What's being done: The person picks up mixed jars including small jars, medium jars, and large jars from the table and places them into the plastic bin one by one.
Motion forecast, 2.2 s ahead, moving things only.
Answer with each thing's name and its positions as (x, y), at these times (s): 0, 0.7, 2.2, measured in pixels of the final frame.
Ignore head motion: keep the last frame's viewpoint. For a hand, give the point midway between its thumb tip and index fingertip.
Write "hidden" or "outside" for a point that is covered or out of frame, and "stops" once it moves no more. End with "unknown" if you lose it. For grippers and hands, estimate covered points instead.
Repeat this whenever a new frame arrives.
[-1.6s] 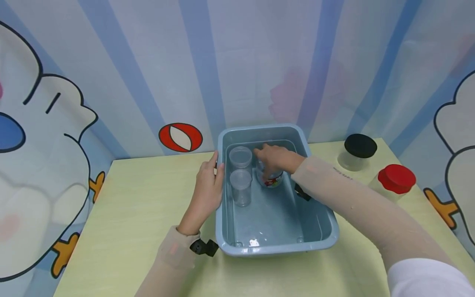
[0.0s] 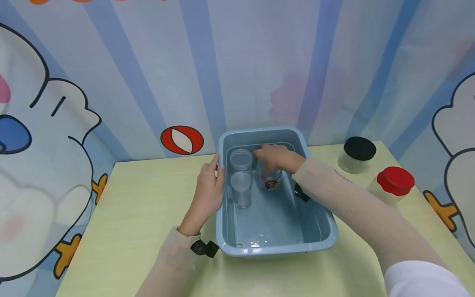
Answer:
right hand: (255, 166) (257, 165) (275, 137)

